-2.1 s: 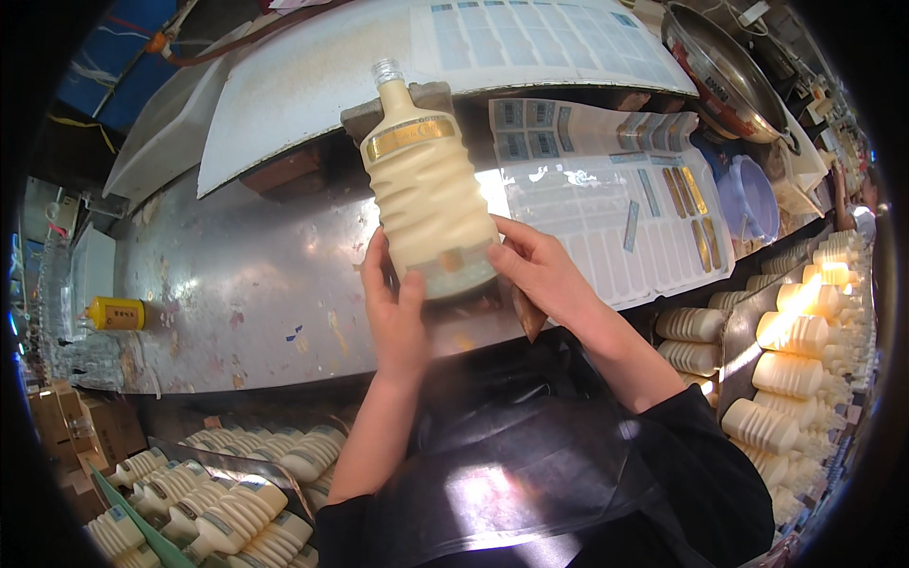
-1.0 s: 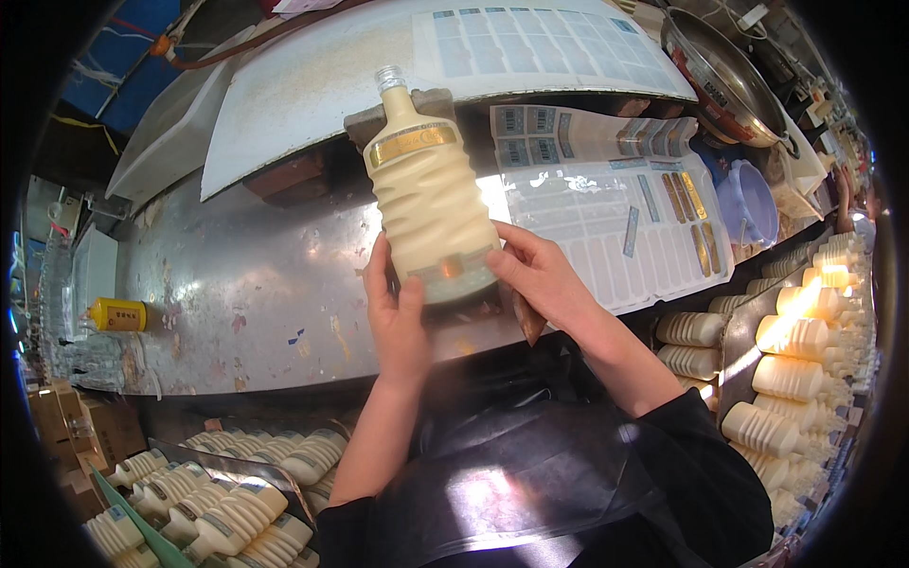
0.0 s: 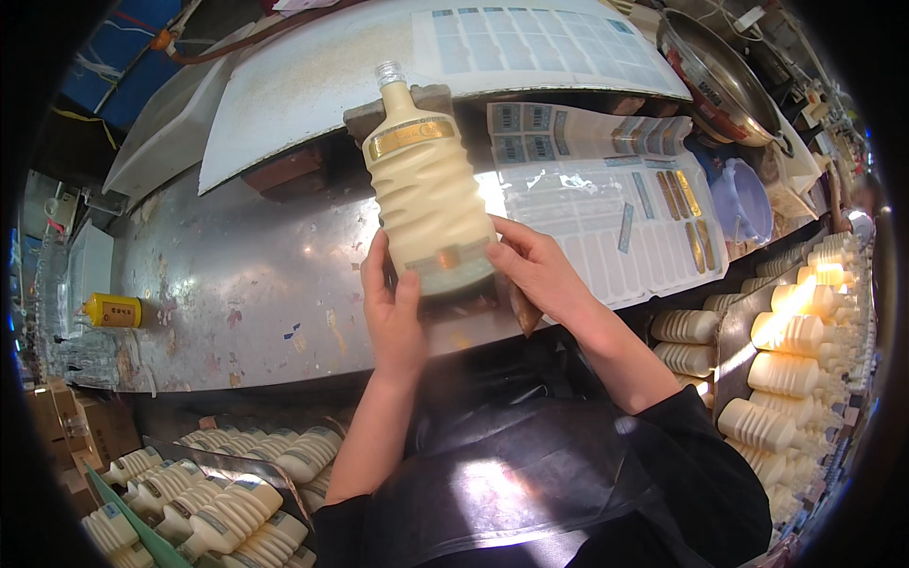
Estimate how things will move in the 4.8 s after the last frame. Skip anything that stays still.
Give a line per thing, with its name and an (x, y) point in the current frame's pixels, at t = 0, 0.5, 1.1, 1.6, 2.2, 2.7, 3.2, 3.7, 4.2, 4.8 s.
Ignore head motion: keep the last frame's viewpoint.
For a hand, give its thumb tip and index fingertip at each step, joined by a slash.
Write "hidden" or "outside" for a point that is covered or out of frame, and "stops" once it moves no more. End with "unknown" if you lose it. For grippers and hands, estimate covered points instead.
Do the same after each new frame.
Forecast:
cream ribbed bottle: (428, 196) (424, 195) (430, 199) (436, 193) (433, 194) (400, 214) (400, 214) (430, 194) stops
brown squeegee card: (524, 308) (457, 249) (467, 258) (485, 265) (501, 272) (571, 216) (541, 245) (510, 276) (519, 309) (511, 304)
left hand: (411, 271)/(382, 231) (410, 270)/(380, 232) (446, 291)/(396, 239) (448, 286)/(408, 240) (444, 269)/(389, 233) (668, 282)/(716, 232) (600, 271)/(618, 214) (413, 262)/(383, 232) (415, 261)/(379, 231) (400, 266)/(382, 233)
right hand: (491, 239)/(475, 218) (477, 255)/(469, 223) (493, 302)/(468, 290) (459, 343)/(416, 317) (507, 256)/(511, 234) (575, 196)/(570, 186) (597, 189)/(596, 165) (517, 260)/(518, 239) (495, 238)/(485, 215) (491, 242)/(478, 224)

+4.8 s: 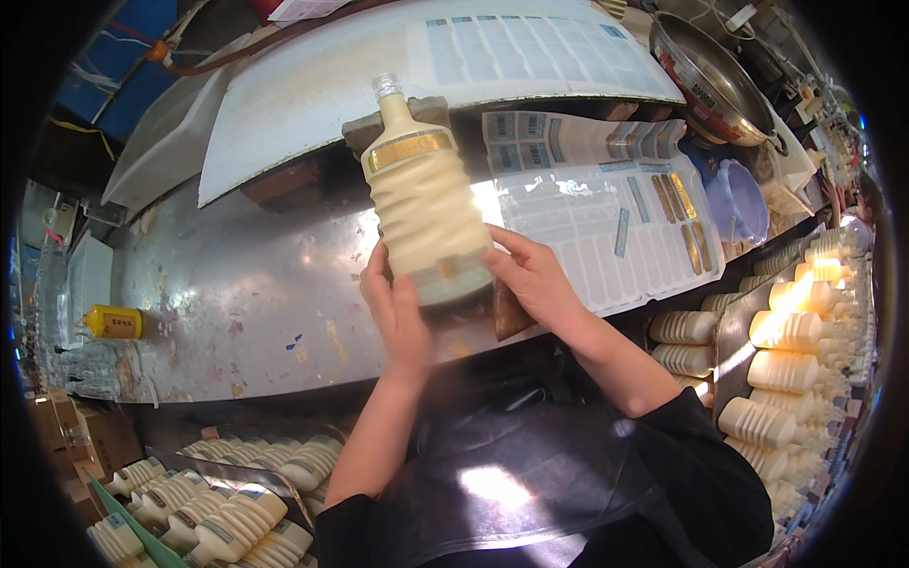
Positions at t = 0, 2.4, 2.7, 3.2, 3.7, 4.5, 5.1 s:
brown squeegee card: (510, 311) (512, 265) (506, 250) (490, 210) (469, 163) (511, 174) (565, 316)
left hand: (399, 277)/(381, 243) (397, 274)/(382, 243) (394, 271)/(388, 242) (358, 278)/(392, 252) (448, 297)/(396, 255) (426, 308)/(379, 262) (438, 303)/(406, 250)
right hand: (489, 250)/(475, 232) (528, 248)/(521, 230) (470, 308)/(455, 291) (404, 335)/(397, 323) (473, 147)/(486, 120) (514, 148)/(503, 141) (558, 253)/(553, 236)

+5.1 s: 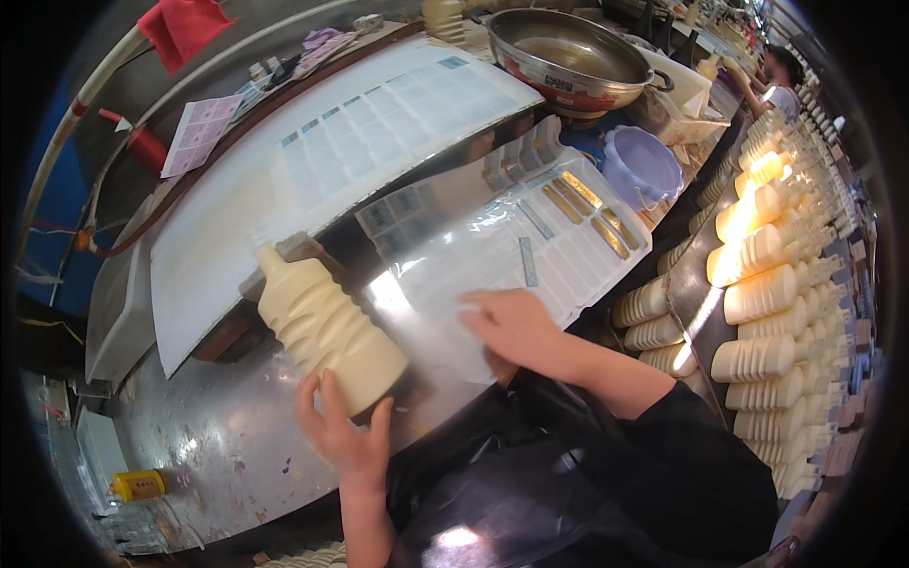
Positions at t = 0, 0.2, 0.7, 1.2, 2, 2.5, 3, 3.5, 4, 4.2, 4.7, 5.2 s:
brown squeegee card: (500, 366) (547, 340) (543, 364) (535, 398) (371, 327) (372, 328) (387, 304) (383, 318) (397, 302) (393, 307) (387, 308) (392, 300)
blue-grey label strip: (527, 261) (527, 261) (523, 306) (465, 330) (294, 299) (298, 297) (303, 294) (302, 297) (303, 296) stops
left hand: (380, 401)/(331, 373) (388, 408)/(362, 388) (474, 359)/(474, 344) (463, 352)/(453, 344) (276, 317)/(278, 317) (277, 306)/(277, 300) (271, 314)/(274, 304) (282, 312)/(275, 301) (285, 328)/(276, 306) (309, 328)/(287, 306) (287, 309)/(288, 303) (287, 313)/(284, 303)
right hand: (469, 315)/(463, 298) (533, 294)/(531, 273) (527, 364)/(525, 332) (492, 349)/(465, 336) (321, 284)/(333, 282) (328, 281)/(339, 280) (335, 255)/(335, 254) (325, 278)/(330, 266) (338, 260)/(335, 263) (334, 264)/(329, 266) (326, 266)/(327, 265) (332, 257)/(334, 264)

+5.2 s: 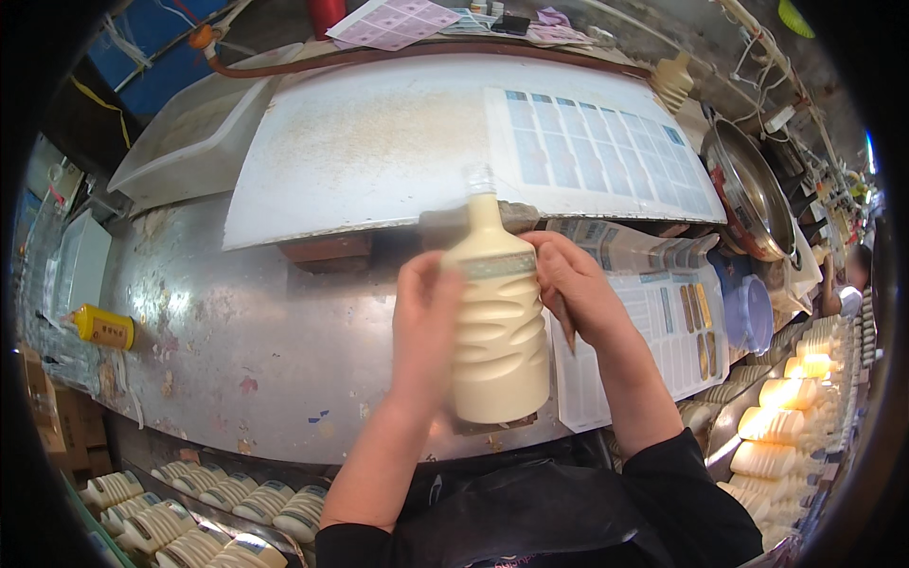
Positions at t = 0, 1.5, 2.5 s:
brown squeegee card: (565, 321) (566, 346) (575, 324)
left hand: (456, 272)/(440, 253) (454, 302)/(427, 258) (421, 268)/(436, 251)
right hand: (536, 246)/(517, 249) (539, 268)/(526, 245) (540, 246)/(518, 244)

